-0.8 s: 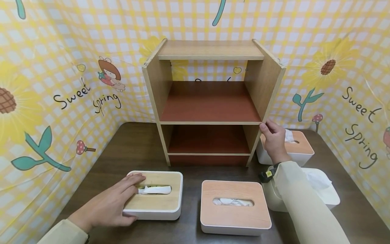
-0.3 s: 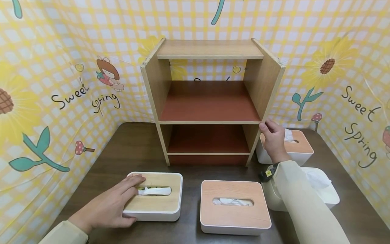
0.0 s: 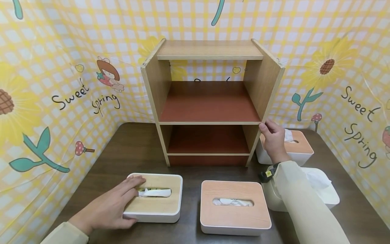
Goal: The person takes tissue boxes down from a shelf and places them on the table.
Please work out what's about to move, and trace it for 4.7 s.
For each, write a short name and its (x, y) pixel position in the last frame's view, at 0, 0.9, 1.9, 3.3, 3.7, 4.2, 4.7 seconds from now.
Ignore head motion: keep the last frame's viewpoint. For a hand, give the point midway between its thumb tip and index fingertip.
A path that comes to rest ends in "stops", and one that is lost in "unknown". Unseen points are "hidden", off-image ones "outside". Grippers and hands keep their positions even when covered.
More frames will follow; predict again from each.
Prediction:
left hand: (132, 208) (132, 209) (132, 211) (136, 205) (136, 203) (138, 194) (138, 185)

